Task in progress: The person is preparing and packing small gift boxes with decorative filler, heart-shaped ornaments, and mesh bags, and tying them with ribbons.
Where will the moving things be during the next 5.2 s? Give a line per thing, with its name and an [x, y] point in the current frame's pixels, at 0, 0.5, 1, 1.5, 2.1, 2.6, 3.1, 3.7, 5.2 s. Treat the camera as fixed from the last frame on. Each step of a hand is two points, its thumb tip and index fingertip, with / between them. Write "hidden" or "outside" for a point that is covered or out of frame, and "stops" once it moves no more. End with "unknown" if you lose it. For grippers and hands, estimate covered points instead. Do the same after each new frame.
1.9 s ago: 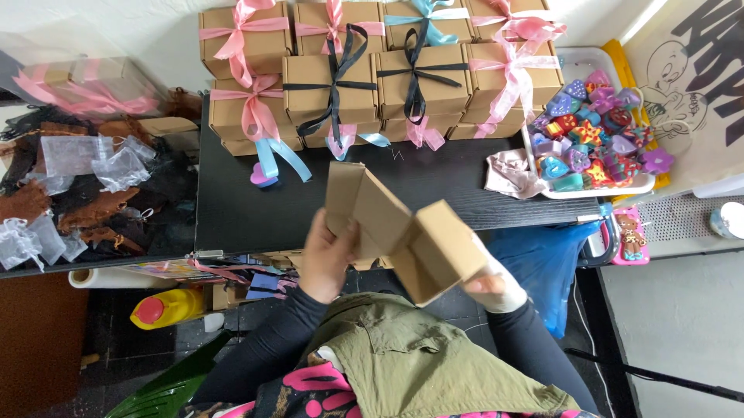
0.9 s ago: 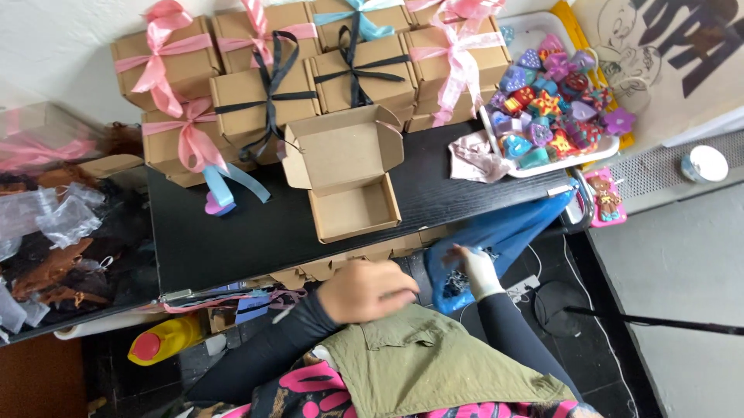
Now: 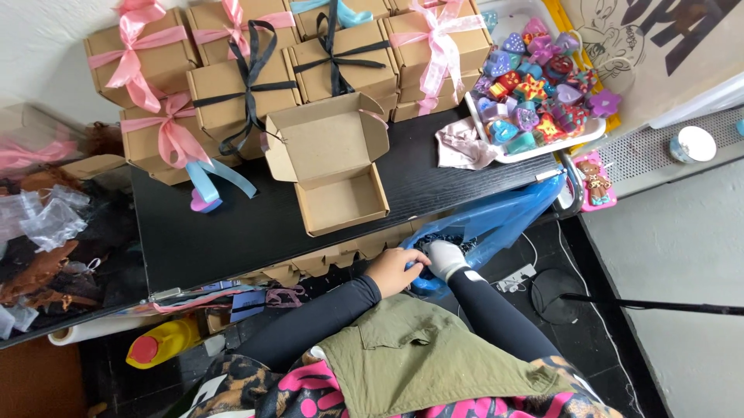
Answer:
clump of shredded paper filler: hidden [433, 247] [472, 233] [451, 238] [439, 251] [489, 235] [443, 247] [622, 210] hidden
blue plastic bag: [484, 230] [489, 226] [484, 225] [491, 220] [490, 220] [482, 222] [492, 224] [482, 234] [521, 215]
left hand: [422, 267]/[427, 264] [431, 270]/[419, 233] [415, 262]/[411, 258] [424, 262]/[412, 260] [424, 263]/[418, 255] [421, 266]/[412, 260] [434, 273]/[430, 261] [419, 269]/[418, 268] [350, 237]/[385, 231]
right hand: [425, 261]/[426, 258] [438, 255]/[436, 237] [491, 235]/[483, 223] [452, 232]/[442, 228] [439, 269]/[438, 237] [496, 236]/[485, 222] [442, 250]/[434, 240] [619, 199]/[605, 199] [318, 311]/[287, 286]

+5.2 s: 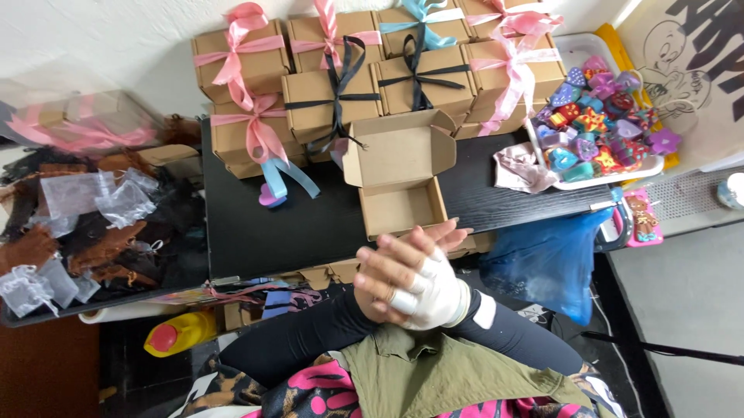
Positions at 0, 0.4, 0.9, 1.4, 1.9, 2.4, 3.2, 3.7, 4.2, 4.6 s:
clump of shredded paper filler: hidden [391, 266] [416, 215] [421, 193] [406, 194] stops
left hand: [404, 236]/[440, 234] [359, 215]/[415, 199] [445, 201]/[446, 180] [424, 204]/[403, 199] [420, 235]/[392, 217] [416, 236]/[392, 213] [419, 244]/[396, 221] [416, 236]/[400, 199] [411, 227]/[382, 205] [408, 223]/[378, 207]
right hand: [380, 302]/[358, 274] [395, 278]/[395, 235] [465, 236]/[495, 158] [446, 233]/[446, 193] [424, 251]/[415, 203] [409, 250]/[401, 205] [417, 241]/[426, 211] [418, 233]/[415, 191] [426, 230]/[426, 199] [432, 230]/[444, 205]

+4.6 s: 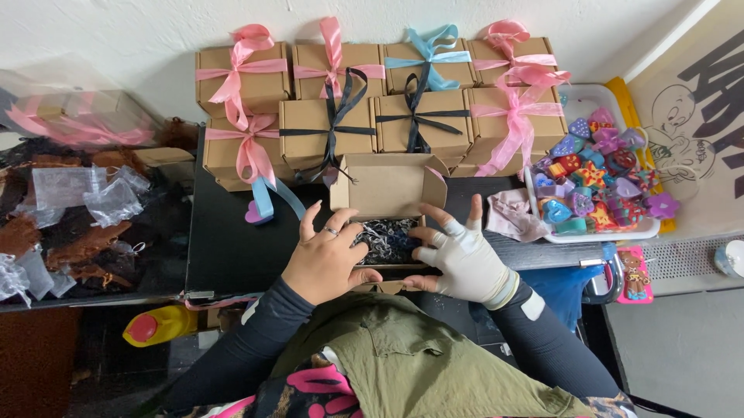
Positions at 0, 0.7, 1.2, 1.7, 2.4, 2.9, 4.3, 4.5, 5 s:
pale pink cloth: [515, 216] [515, 216] [489, 239] hidden hidden hidden [448, 298] [462, 270] [455, 294]
purple heart ornament: hidden hidden hidden hidden [612, 208] [452, 306] [429, 268] [441, 284] [461, 309]
left hand: [382, 276]/[356, 254] [384, 274]/[366, 252] [392, 265]/[381, 231] [389, 264]/[379, 233] [379, 261]/[371, 238] [431, 306]/[455, 281] [431, 287]/[421, 258] [440, 307]/[433, 267] [455, 329]/[470, 300]
right hand: [407, 284]/[422, 258] [451, 251]/[450, 230] [488, 247]/[495, 232] [577, 210]/[604, 193] [602, 218]/[638, 193] [456, 329]/[450, 280] [459, 298]/[437, 277] [483, 273]/[480, 236] [473, 319]/[434, 272]

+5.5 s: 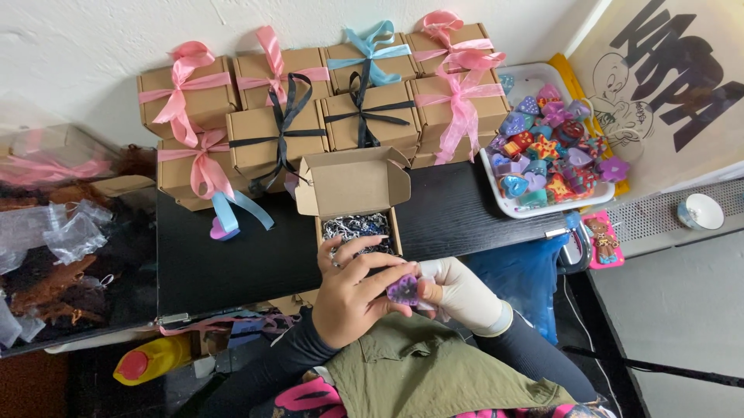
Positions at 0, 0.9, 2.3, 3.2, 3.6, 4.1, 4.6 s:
pale pink cloth: [428, 284] hidden [405, 245] [398, 262] [396, 294] [441, 228] [455, 200]
purple heart ornament: [403, 289] [272, 264] [270, 257] stops
purple flower ornament: [613, 170] [607, 171] [377, 279] [384, 303] [393, 294] [315, 285] [301, 272]
left hand: [413, 312]/[410, 266] [283, 272]/[263, 256] [386, 302]/[373, 259] [383, 327]/[370, 276] [387, 312]/[380, 276] [324, 297]/[300, 274] [300, 282]/[282, 263]
right hand: [422, 288]/[403, 288] [601, 179]/[618, 153] [405, 249]/[419, 220] [409, 268]/[399, 244] [405, 311]/[382, 301] [441, 235]/[447, 220] [432, 230]/[445, 207]

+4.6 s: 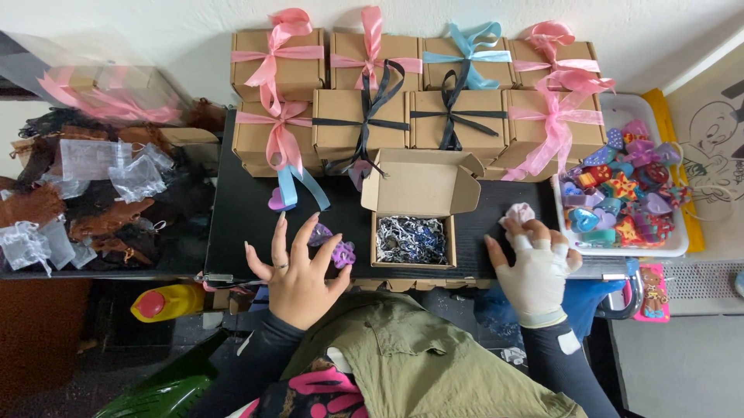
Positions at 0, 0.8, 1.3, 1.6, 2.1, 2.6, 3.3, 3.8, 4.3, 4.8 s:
pale pink cloth: [518, 217] [537, 217] stops
white mesh bag: [137, 179] [135, 180] [168, 194] [177, 209] [136, 184] [151, 164] stops
black mesh bag: hidden hidden hidden hidden hidden hidden hidden hidden [189, 163] [154, 168]
left hand: [347, 265]/[333, 243] [158, 208]/[159, 190] [158, 207]/[162, 195] [163, 220]/[171, 210] [122, 174]/[105, 188] [169, 190]/[173, 171] [198, 182]/[193, 185] [199, 176]/[189, 159] [202, 180]/[192, 166] [143, 160]/[131, 151]
right hand: [488, 242]/[508, 222] [485, 216]/[490, 215] stops

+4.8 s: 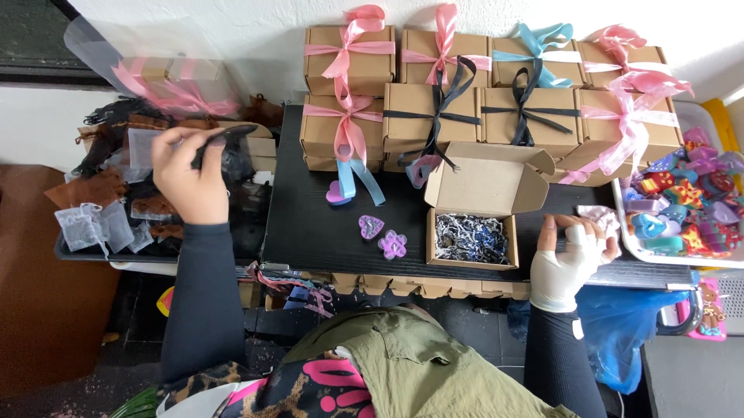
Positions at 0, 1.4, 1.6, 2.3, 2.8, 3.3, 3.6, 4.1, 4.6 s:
purple flower ornament: [393, 245] [393, 245] [393, 245] [393, 245] [393, 245] [393, 245] [381, 245] [414, 272] [428, 276]
black mesh bag: [231, 151] [474, 325] [483, 330] [480, 341] [415, 300] [331, 271] [330, 269] [386, 273] [422, 278]
left hand: [222, 142]/[214, 132] [469, 296]/[463, 281] [474, 295]/[465, 293] [468, 298]/[460, 294] [413, 318]/[435, 257] [351, 276]/[342, 265] [339, 275]/[335, 251] [390, 288]/[390, 253] [440, 302]/[435, 269]
right hand: [546, 219]/[549, 225] [478, 344]/[497, 331] [550, 370]/[511, 327] [510, 340]/[527, 319] [424, 320]/[452, 307] [381, 267]/[373, 220] [388, 253]/[375, 214] [417, 299]/[413, 253] [440, 307]/[458, 275]

